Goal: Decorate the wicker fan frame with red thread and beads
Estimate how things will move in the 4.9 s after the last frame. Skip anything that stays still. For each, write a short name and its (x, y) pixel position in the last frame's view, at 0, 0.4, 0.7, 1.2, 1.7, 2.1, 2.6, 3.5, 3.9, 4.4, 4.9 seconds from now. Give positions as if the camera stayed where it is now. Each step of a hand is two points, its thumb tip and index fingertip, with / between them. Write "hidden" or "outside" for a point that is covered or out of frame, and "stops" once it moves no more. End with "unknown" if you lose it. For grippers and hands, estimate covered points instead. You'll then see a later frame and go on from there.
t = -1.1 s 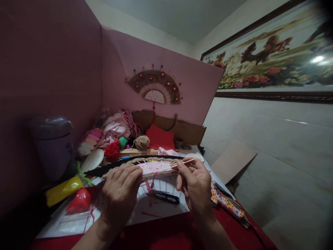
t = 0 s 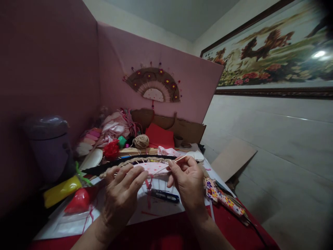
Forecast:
thin wooden stick: (171, 165) (170, 165) (170, 165) (169, 163) (169, 163) (168, 163) (168, 163) (173, 164) (173, 162) (168, 160) (164, 162)
left hand: (138, 177)/(148, 174) (143, 179)/(149, 183) (144, 179)/(153, 182) (142, 181)/(152, 180) (143, 181)/(153, 180) (141, 182)/(152, 180) (140, 182)/(152, 178) (141, 185)/(151, 179) (140, 184)/(151, 178) (141, 181)/(152, 179) (141, 182)/(155, 180)
right hand: (169, 159)/(176, 163) (170, 158)/(175, 165) (170, 157)/(175, 164) (169, 156)/(173, 163) (167, 156)/(172, 163) (167, 156)/(172, 163) (167, 156)/(172, 164) (177, 154)/(181, 162) (174, 153)/(178, 160) (168, 153)/(172, 159) (164, 154)/(168, 160)

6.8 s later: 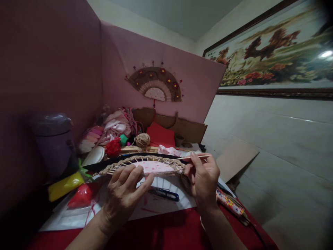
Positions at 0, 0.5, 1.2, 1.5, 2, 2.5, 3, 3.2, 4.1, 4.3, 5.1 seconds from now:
thin wooden stick: (190, 158) (174, 166) (172, 165) (173, 166) (171, 165) (177, 190) hidden hidden hidden hidden hidden
left hand: (143, 177)/(154, 175) (141, 177)/(155, 176) (142, 177)/(155, 175) (142, 178)/(154, 175) (141, 177)/(156, 174) (138, 175)/(154, 174) (134, 177)/(142, 178) (134, 174)/(139, 176) (135, 174)/(138, 169) stops
right hand: (190, 152)/(194, 158) (173, 161)/(177, 165) (171, 159)/(175, 165) (171, 160)/(176, 165) (170, 156)/(175, 162) (176, 181)/(173, 177) (161, 184)/(158, 184) (156, 174)/(158, 163) (160, 181)/(151, 173) (160, 181)/(151, 174) (156, 183)/(148, 173)

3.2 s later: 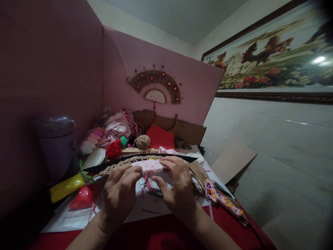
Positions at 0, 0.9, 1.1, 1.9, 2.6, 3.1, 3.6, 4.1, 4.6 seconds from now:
wicker fan frame with pink center, black rim and red thread: (150, 161) (150, 162) (150, 162) (151, 162) (151, 161) (154, 163) (161, 160) (169, 154) (164, 156)
left hand: (137, 175)/(142, 177) (137, 175)/(141, 170) (137, 175)/(141, 170) (137, 175)/(142, 171) (136, 174)/(141, 169) (139, 176)/(146, 173) (146, 189)/(144, 190) (154, 192)/(156, 199) (161, 178)/(157, 175)
right hand: (158, 175)/(160, 164) (161, 182)/(153, 174) (161, 182)/(153, 174) (158, 184)/(150, 174) (158, 181)/(157, 171) (167, 165)/(149, 179) (172, 170)/(166, 176) (178, 164)/(175, 165) (175, 169)/(171, 165)

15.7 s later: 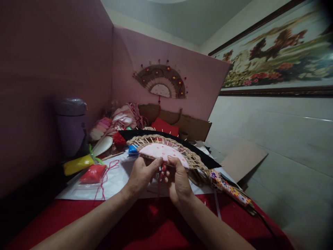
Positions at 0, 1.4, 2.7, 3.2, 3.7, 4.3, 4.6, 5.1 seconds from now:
wicker fan frame with pink center, black rim and red thread: (165, 145) (182, 136) (168, 135) (162, 135) (161, 140) (159, 135) stops
left hand: (164, 158)/(162, 166) (157, 170)/(161, 166) (158, 154)/(158, 150) (149, 148)/(149, 150) (149, 150)/(148, 151) stops

